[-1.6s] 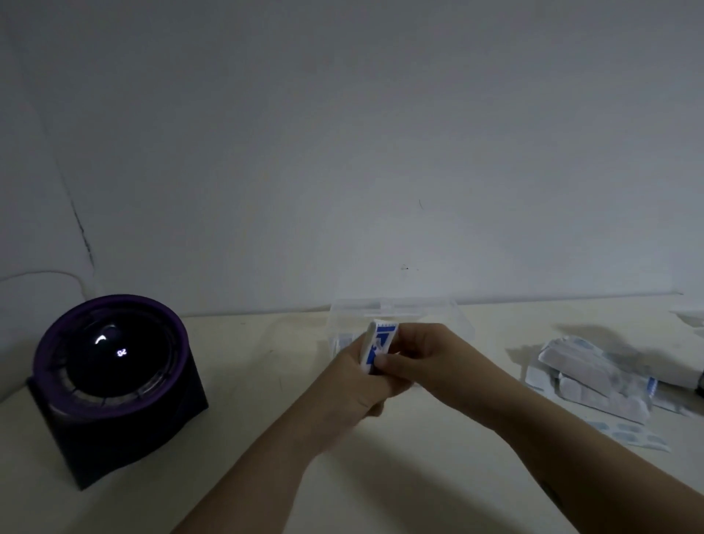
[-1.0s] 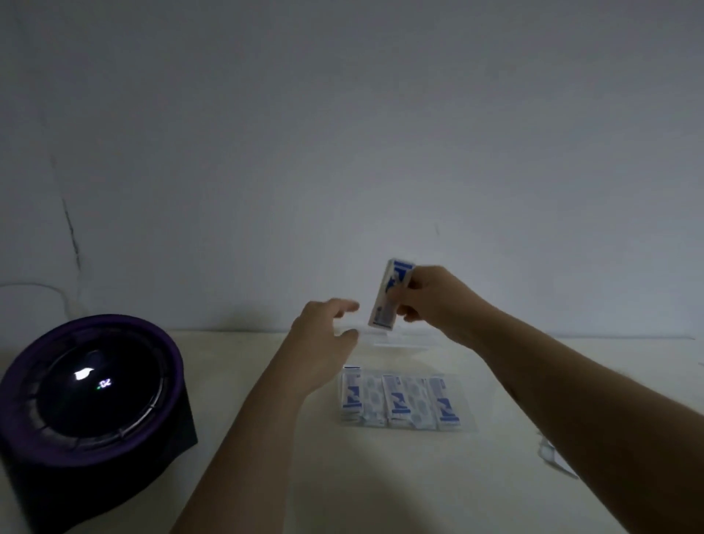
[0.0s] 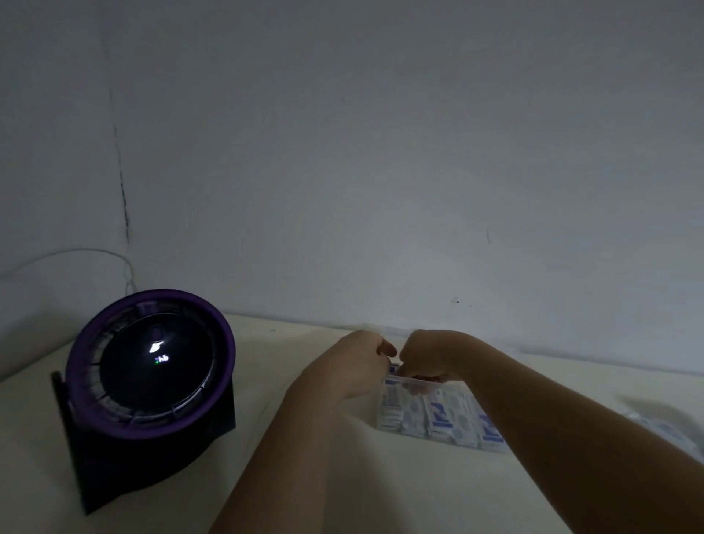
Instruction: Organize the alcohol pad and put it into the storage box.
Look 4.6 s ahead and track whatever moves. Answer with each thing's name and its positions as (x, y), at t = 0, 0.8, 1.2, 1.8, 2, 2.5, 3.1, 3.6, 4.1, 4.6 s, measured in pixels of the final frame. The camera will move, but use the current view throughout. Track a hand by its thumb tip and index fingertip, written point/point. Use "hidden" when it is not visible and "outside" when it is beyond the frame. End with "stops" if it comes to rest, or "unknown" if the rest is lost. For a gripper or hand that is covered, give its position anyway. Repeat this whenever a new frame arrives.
stack of blue-and-white packets: (394, 374) (391, 384) stops
stack of white packets with pale blue pattern: hidden hidden outside outside outside (562, 492) (526, 468) (488, 433) (493, 434) (493, 437)
loose pile of white packets: (667, 432) (667, 432) outside outside stops
left hand: (380, 351)/(394, 344) (506, 374)/(519, 364) (574, 503)/(588, 505) (530, 488)/(551, 491) (546, 490)/(570, 497) (589, 509)/(601, 483) (544, 467)/(557, 447) (504, 437)/(526, 427) (506, 436)/(534, 429) (507, 436)/(532, 428)
right hand: (395, 375)/(404, 371) (657, 465)/(648, 429) (688, 490)/(675, 455) outside outside (608, 447)/(578, 467) (693, 490)/(683, 477) outside/(590, 491) (582, 488)/(589, 521) (608, 489)/(608, 518)

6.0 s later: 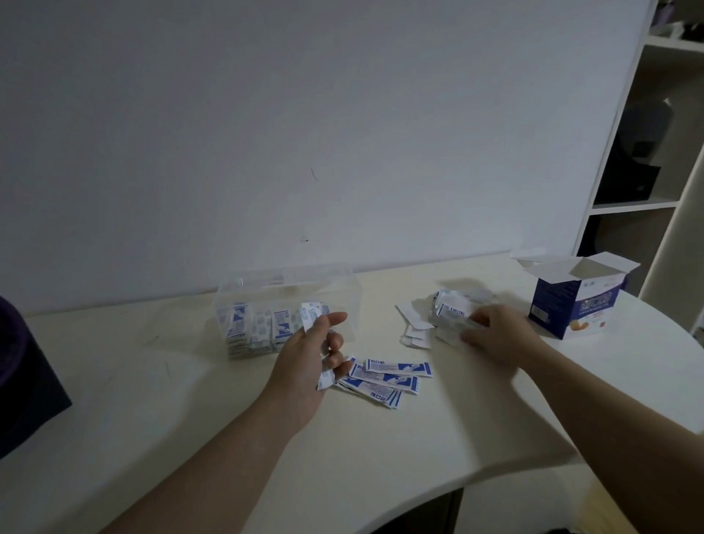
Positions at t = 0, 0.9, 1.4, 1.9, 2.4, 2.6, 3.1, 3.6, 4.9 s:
stack of white packets with pale blue pattern: (317, 344) (320, 338) (318, 338) (303, 332) (330, 348) (330, 343) (306, 331) (283, 320) (281, 319)
left hand: (328, 316)/(350, 314) (330, 320)/(346, 319) (328, 319)/(344, 317) (315, 314)/(330, 310) (352, 322)/(370, 339) (352, 325)/(362, 334) (321, 309)/(333, 308) (287, 296)/(307, 301) (283, 295)/(303, 297)
right hand: (463, 333)/(471, 336) (412, 331)/(421, 307) (400, 344)/(409, 324) (418, 290)/(404, 293) (353, 325)/(344, 317) (348, 315)/(339, 282) (384, 375)/(377, 361) (380, 344)/(384, 347) (362, 391)/(378, 362)

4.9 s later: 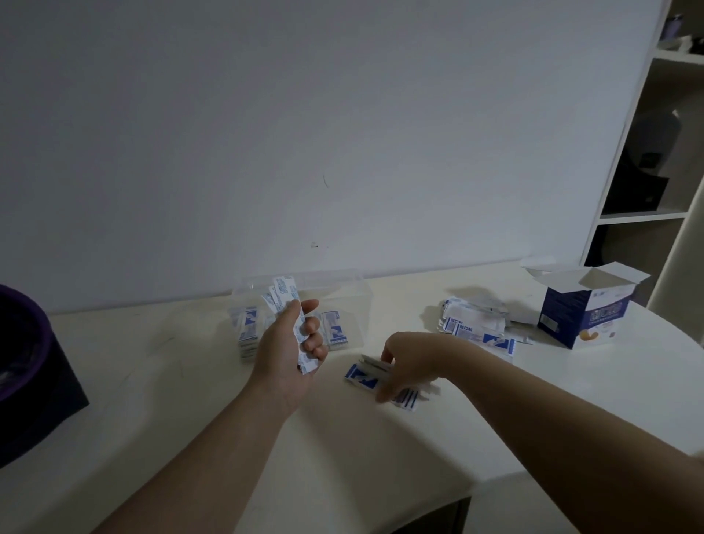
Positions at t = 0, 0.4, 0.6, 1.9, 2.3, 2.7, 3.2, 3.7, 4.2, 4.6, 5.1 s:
stack of white packets with pale blue pattern: (295, 324) (299, 323) (299, 323) (345, 338) (322, 326) (353, 341) (367, 355) (377, 350) (374, 326) (348, 256) (352, 253)
stack of blue-and-white packets: (383, 384) (364, 374) (387, 388) stops
left hand: (298, 300)/(318, 303) (301, 299)/(321, 303) (302, 298)/(320, 303) (381, 338)/(377, 337) (340, 311)/(349, 317) (372, 330)/(383, 335) (390, 345)/(400, 351) (396, 350)/(410, 350) (394, 332)/(401, 339) (345, 253)/(351, 259) (340, 254)/(342, 250)
right hand: (373, 397)/(389, 368) (348, 379)/(356, 347) (433, 338)/(438, 333) (401, 314)/(395, 294) (385, 351)/(371, 350) (356, 399)/(370, 270) (360, 419)/(335, 302) (363, 406)/(347, 327) (384, 316)/(367, 294) (356, 233)/(346, 227) (354, 233)/(346, 225)

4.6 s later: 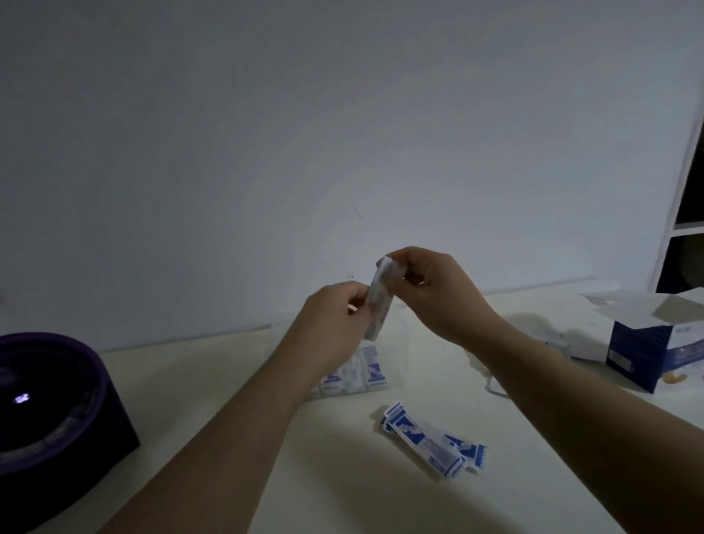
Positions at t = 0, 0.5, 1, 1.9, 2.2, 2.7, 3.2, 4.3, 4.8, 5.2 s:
stack of white packets with pale blue pattern: (381, 297) (386, 288) (383, 328) (394, 358) (397, 364) (396, 360) (396, 360) hidden hidden hidden
stack of blue-and-white packets: (428, 442) (428, 442) (428, 442) (428, 442) (428, 442) (428, 442) (428, 442) (372, 407) (375, 412) (373, 399)
left hand: (377, 292)/(384, 297) (374, 288)/(375, 284) (366, 335)/(375, 327) (394, 362)/(382, 355) (382, 350)/(380, 346) (379, 338)/(378, 337) (377, 333)/(385, 340) (390, 422)/(393, 405) (384, 417)/(400, 415) (388, 414)/(399, 414)
right hand: (388, 271)/(378, 264) (387, 265)/(379, 257) (371, 295)/(366, 279) (396, 303)/(384, 307) (395, 303)/(384, 307) (391, 300)/(385, 302) (419, 405)/(444, 402) (373, 426)/(366, 354) (355, 412)/(344, 359) (342, 399)/(344, 397)

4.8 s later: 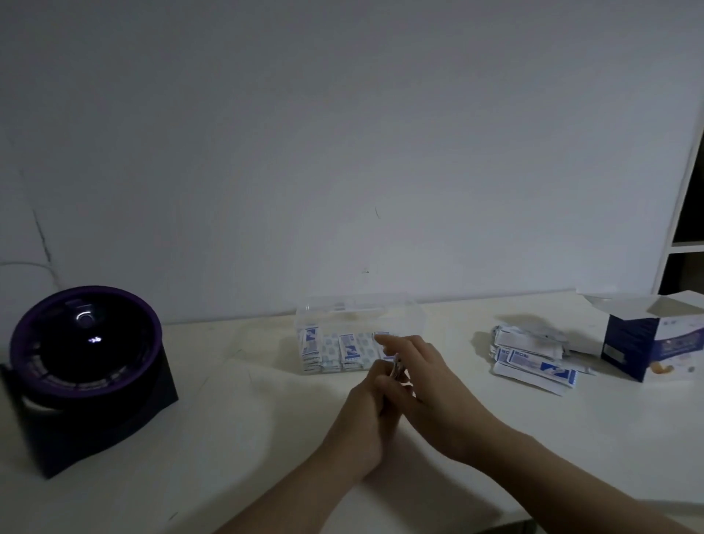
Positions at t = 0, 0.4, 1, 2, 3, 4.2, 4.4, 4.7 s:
stack of blue-and-white packets: (394, 374) (393, 360) (348, 249) (341, 328) hidden (353, 342) stops
bunch of blue-and-white packets: (538, 367) (538, 367) (538, 367) (538, 367) (538, 367) (397, 365) (408, 382) (399, 389)
left hand: (401, 382)/(415, 380) (405, 377)/(416, 374) (379, 286)/(383, 262) (314, 311)/(326, 292) (382, 276)/(391, 269) (405, 337)/(428, 336) (415, 348)/(434, 344) (422, 373)/(431, 362)
right hand: (378, 370)/(369, 326) (367, 356)/(369, 355) (340, 261)/(337, 254) (351, 346)/(357, 341) (506, 328)/(502, 322) (467, 369)/(473, 367) (516, 385)/(533, 376) (524, 398)/(537, 390)

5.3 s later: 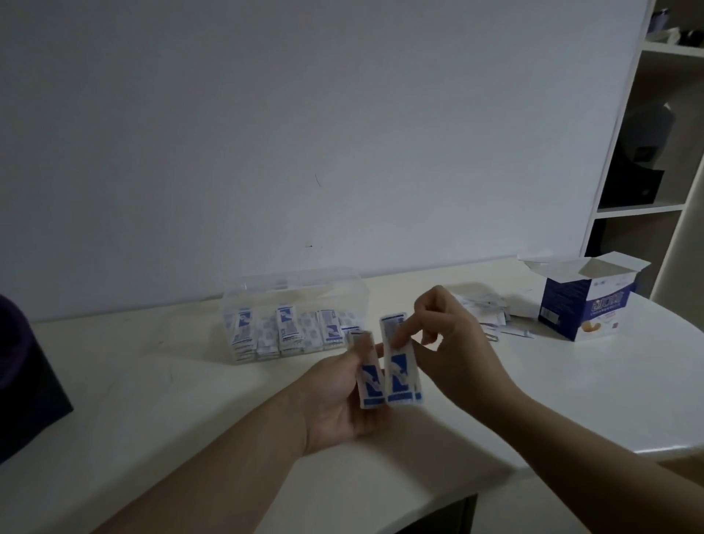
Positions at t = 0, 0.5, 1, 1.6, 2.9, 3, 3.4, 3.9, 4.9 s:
bunch of blue-and-white packets: (372, 369) (362, 357) (337, 346) (328, 344) (331, 328) (338, 329) (341, 334) (316, 338) (327, 330)
loose pile of white packets: (484, 312) (459, 312) (440, 333) (423, 343) (446, 335) (446, 335) (446, 335) (418, 346) (452, 332)
white packet with pale blue pattern: hidden hidden hidden hidden (369, 359) (368, 362) (364, 378) (359, 398) (359, 398)
left hand: (369, 331)/(409, 358) (382, 343)/(402, 343) (351, 332)/(370, 325) (339, 330)/(355, 322) (366, 338)/(355, 338) (373, 331)/(369, 337) (360, 324)/(378, 317) (330, 314)/(344, 312) (363, 324)/(356, 330)
right hand: (398, 349)/(399, 349) (447, 316)/(453, 280) (421, 349)/(433, 316) (414, 367)/(414, 374) (399, 327)/(387, 336) (378, 339)/(370, 353) (346, 353)/(340, 358) (416, 338)/(415, 319) (380, 334)/(362, 343)

